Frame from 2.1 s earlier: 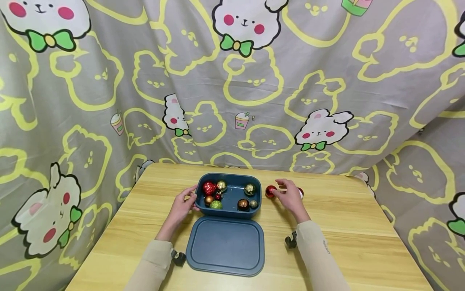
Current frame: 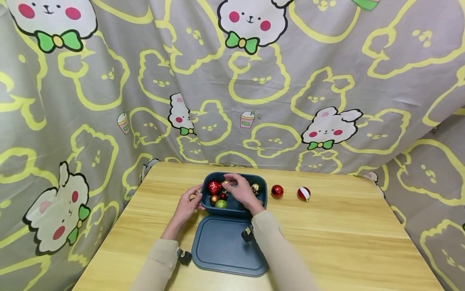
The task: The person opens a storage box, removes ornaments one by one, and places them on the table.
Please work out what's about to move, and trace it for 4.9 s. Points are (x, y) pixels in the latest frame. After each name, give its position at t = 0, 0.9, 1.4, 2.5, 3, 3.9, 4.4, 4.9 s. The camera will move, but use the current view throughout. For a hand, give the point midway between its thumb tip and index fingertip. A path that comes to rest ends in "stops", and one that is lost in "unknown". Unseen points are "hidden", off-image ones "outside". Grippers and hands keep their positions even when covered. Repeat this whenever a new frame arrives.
large red patterned ornament: (214, 188) (213, 190) (213, 192) (220, 186) (227, 184) (259, 180) (277, 180) (289, 180)
right hand: (223, 181) (208, 192) (207, 194) (215, 185) (222, 184) (256, 179) (275, 178) (288, 178)

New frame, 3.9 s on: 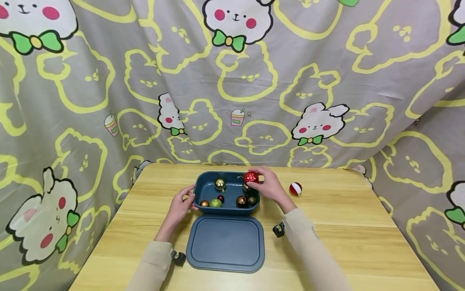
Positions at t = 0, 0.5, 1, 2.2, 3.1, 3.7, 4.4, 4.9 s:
large red patterned ornament: (251, 178) (268, 177) (281, 177) (282, 183) (282, 185) stops
right hand: (248, 177) (266, 175) (279, 175) (281, 182) (281, 185) stops

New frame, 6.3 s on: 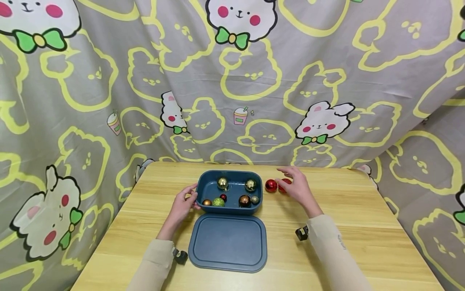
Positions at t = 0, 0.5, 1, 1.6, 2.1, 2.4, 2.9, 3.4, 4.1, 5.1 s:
right hand: (278, 175) (268, 176) (255, 178) (240, 184) (229, 189) (223, 190) (220, 192) (221, 193) stops

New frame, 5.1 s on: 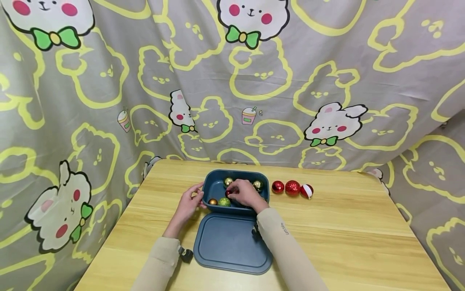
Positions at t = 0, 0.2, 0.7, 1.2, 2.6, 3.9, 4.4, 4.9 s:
small shiny red ornament: (229, 192) (229, 190) (231, 186) (243, 185) (293, 182) (319, 188) (317, 190) (316, 191)
right hand: (227, 196) (227, 193) (230, 189) (242, 187) (295, 183) (321, 188) (319, 191) (318, 192)

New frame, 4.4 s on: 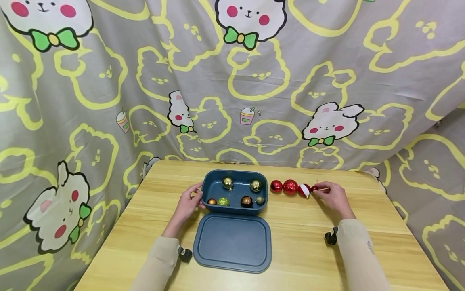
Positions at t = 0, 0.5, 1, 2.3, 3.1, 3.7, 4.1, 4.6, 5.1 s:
blue plastic storage box: (234, 192) (234, 192) (234, 192) (234, 192) (232, 188) (229, 187) stops
right hand: (317, 190) (316, 192) (316, 192) (303, 176) (274, 181) (253, 177) (247, 177) stops

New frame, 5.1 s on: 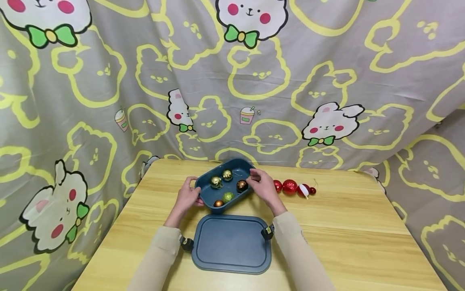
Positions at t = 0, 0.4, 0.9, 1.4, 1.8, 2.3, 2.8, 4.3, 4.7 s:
right hand: (248, 175) (244, 169) (241, 171) (240, 175) (234, 177) (230, 178) (229, 182) (230, 173) (232, 172)

